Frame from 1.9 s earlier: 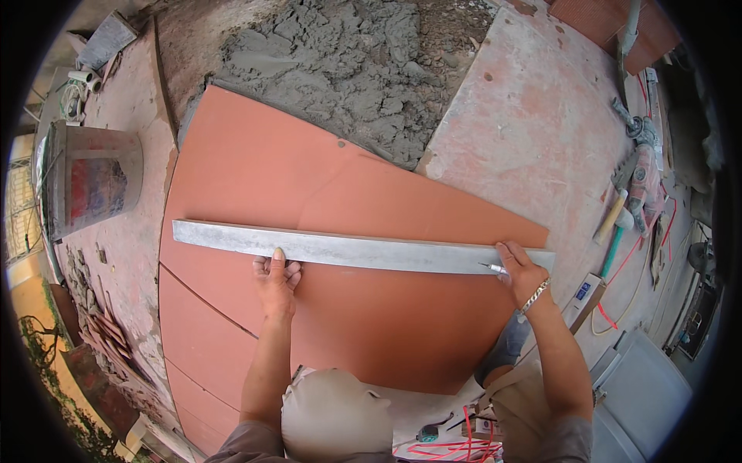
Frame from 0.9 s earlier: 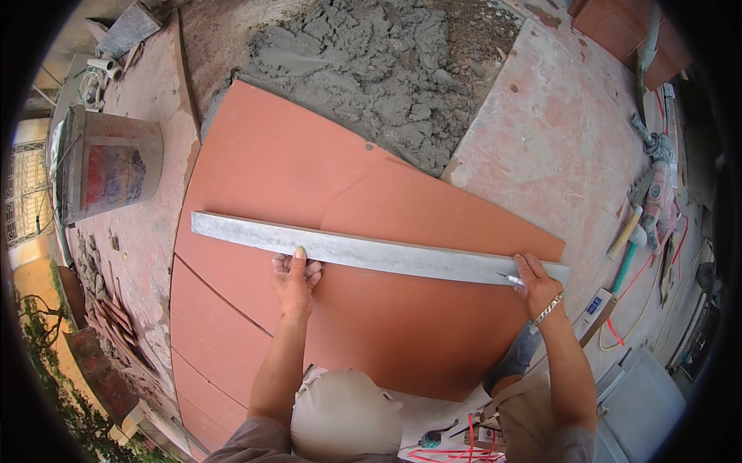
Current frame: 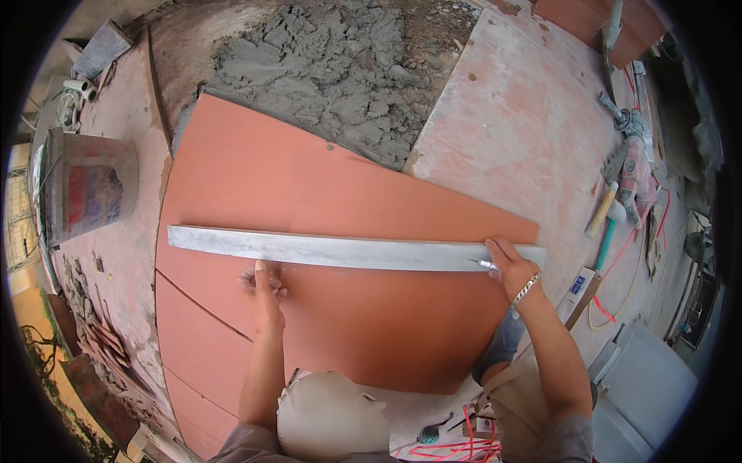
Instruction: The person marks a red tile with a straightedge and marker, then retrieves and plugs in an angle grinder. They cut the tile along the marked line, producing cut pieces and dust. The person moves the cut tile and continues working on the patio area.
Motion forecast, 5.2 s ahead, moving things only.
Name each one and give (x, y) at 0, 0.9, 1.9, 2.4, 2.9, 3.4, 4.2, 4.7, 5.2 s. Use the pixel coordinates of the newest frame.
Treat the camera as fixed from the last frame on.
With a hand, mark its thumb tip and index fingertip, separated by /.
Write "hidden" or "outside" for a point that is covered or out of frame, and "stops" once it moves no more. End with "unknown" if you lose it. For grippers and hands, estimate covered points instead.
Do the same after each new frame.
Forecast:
long aluminium straightedge: (357, 252) (333, 250) (323, 249) (330, 249) (334, 250) (346, 252) (329, 249) stops
white marker pen: (487, 264) (425, 229) (307, 231) (358, 234) (473, 175) (718, 200) (317, 228) (305, 230) (307, 230)
left hand: (265, 262)/(263, 266) (372, 294)/(377, 270) (374, 301)/(380, 282) (374, 296)/(380, 271) (372, 296)/(379, 271) (371, 292)/(377, 268) (374, 296)/(375, 280) stops
right hand: (495, 273)/(491, 242) (439, 255)/(429, 221) (303, 234)/(304, 229) (358, 238)/(357, 233) (476, 189)/(475, 164) unknown

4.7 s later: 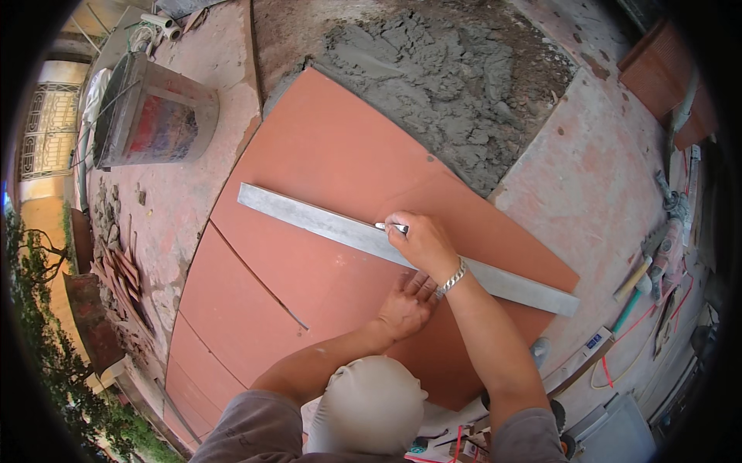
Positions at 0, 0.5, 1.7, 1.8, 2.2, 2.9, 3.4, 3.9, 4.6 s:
long aluminium straightedge: (397, 251) (397, 252) (418, 255) (417, 255) (410, 253) (413, 255) (448, 266) (502, 233) (608, 246)
white marker pen: (392, 227) (393, 228) (449, 245) (463, 247) (464, 240) (496, 261) (497, 256) (571, 256) (614, 295)
left hand: (429, 302)/(433, 288) (430, 303)/(434, 289) (425, 295)/(439, 278) (425, 295)/(440, 279) (426, 296)/(441, 278) (427, 294)/(441, 277) (426, 292)/(438, 275) (410, 298)/(420, 276) (387, 310)/(391, 291)
right hand: (391, 228)/(393, 227) (395, 227)/(397, 228) (452, 246)/(451, 244) (464, 248)/(465, 248) (464, 243)/(465, 240) (493, 261)/(498, 260) (491, 287)/(497, 268) (544, 297)/(563, 272) (587, 295)/(604, 293)

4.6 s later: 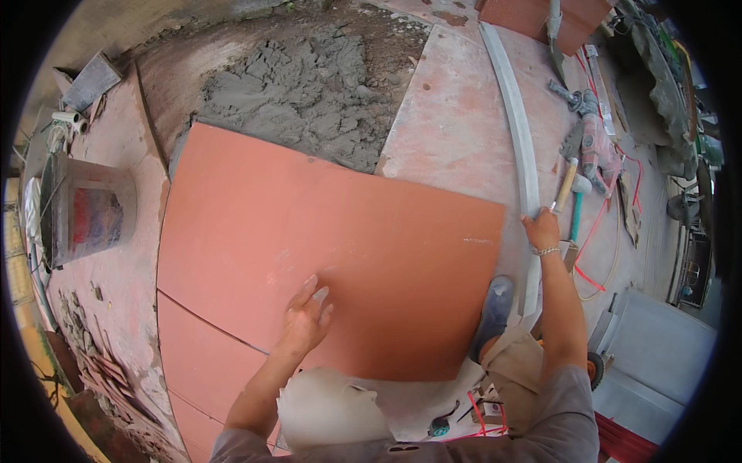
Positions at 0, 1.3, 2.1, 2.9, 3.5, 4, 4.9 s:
long aluminium straightedge: (525, 168) (550, 123) stops
white marker pen: (553, 208) (520, 195) (520, 195) hidden hidden hidden hidden
left hand: (329, 308)/(325, 290) (366, 388)/(346, 355) (638, 394)/(618, 337) unknown
right hand: (525, 220)/(542, 211) (547, 414)/(540, 381) (641, 365)/(624, 366) (672, 351)/(662, 349) (684, 321)/(677, 324) (689, 318)/(682, 324) (708, 282)/(705, 282)

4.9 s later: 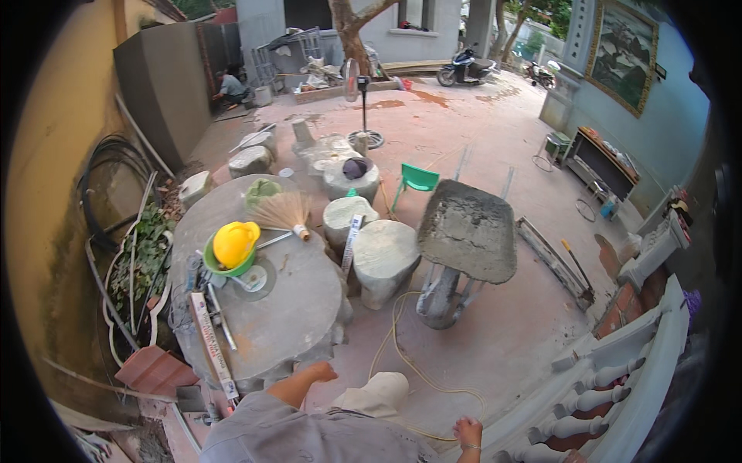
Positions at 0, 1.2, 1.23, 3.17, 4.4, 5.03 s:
wheelbarrow of mortar: (466, 231) (466, 231) (466, 231) (469, 176) (491, 177) (501, 158)
left hand: (336, 378)/(331, 375) (497, 292)/(488, 295) (500, 290)/(491, 293) (515, 188)/(506, 194) (518, 185)/(516, 188) (527, 170)/(527, 173)
right hand: (461, 418)/(460, 416) (571, 352)/(569, 353) (574, 346)/(572, 347) (556, 164)/(557, 168) (523, 132)/(523, 135) (526, 127)/(527, 129)

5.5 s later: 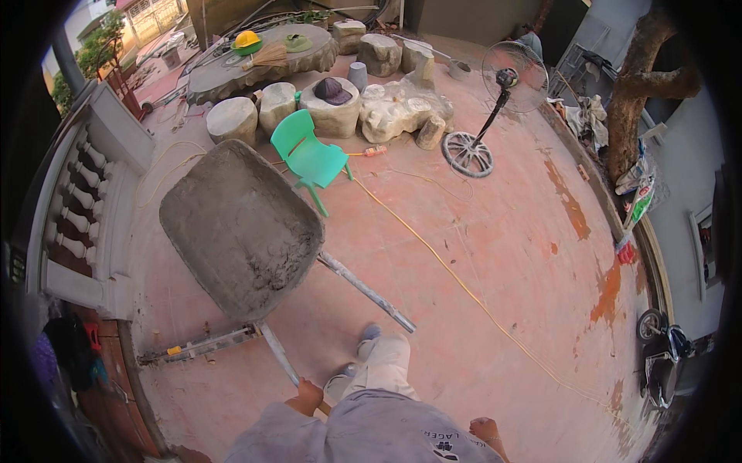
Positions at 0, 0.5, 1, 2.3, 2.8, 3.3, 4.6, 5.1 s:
small green plastic chair: (308, 154) (308, 154) (308, 154) (308, 154) (313, 156) (321, 175) (316, 178) (316, 178)
pink power strip with yellow cord: (374, 150) (374, 150) (374, 150) (374, 150) (374, 150) (375, 150) (345, 119) (314, 80)
fan plug with white cord: hidden hidden hidden (376, 150) (376, 150) (379, 153) (391, 116) hidden
left hand: (312, 403)/(313, 398) (388, 355)/(377, 347) (413, 287)/(400, 292) (318, 128)/(310, 131) (288, 129)/(285, 125) (293, 144)/(287, 140) (341, 114)/(348, 128) (309, 72)/(312, 85)
right hand: (474, 421)/(472, 422) (534, 348)/(532, 348) (527, 306)/(527, 306) (427, 150)/(428, 151) (385, 147)/(390, 150) (379, 151)/(384, 153) (408, 120)/(411, 122) (421, 119)/(422, 122)

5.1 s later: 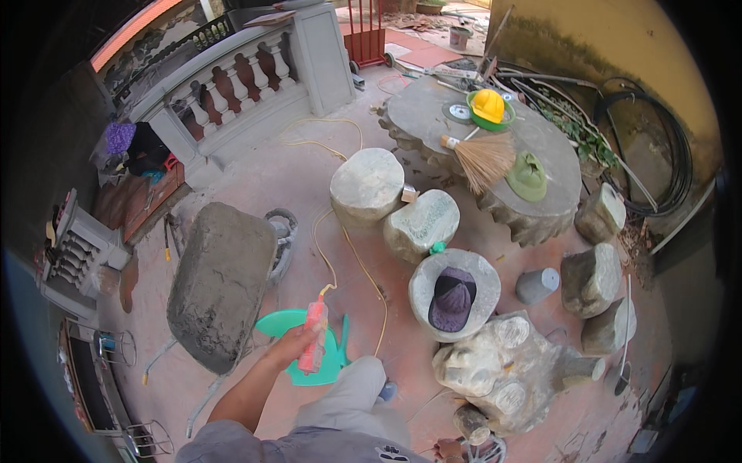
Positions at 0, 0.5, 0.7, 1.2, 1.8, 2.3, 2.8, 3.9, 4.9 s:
pink power strip with yellow cord: (313, 337) (256, 216) (230, 157) (144, 208) hidden hidden (276, 50) (362, 34) (399, 26)
left hand: (317, 325)/(322, 329) (243, 213)/(270, 219) (200, 163)/(241, 163) (119, 128)/(148, 92) (196, 53)/(201, 48) (243, 8)/(256, 4) (278, 7)/(296, 16) (366, 6)/(370, 15) outside/(402, 6)
right hand: (440, 438)/(437, 440) (423, 309)/(433, 304) (329, 218)/(344, 190) (271, 165)/(271, 163) (336, 111)/(336, 112) (345, 116)/(349, 120) (344, 118)/(346, 129) (397, 76)/(396, 84) (414, 55)/(415, 59)

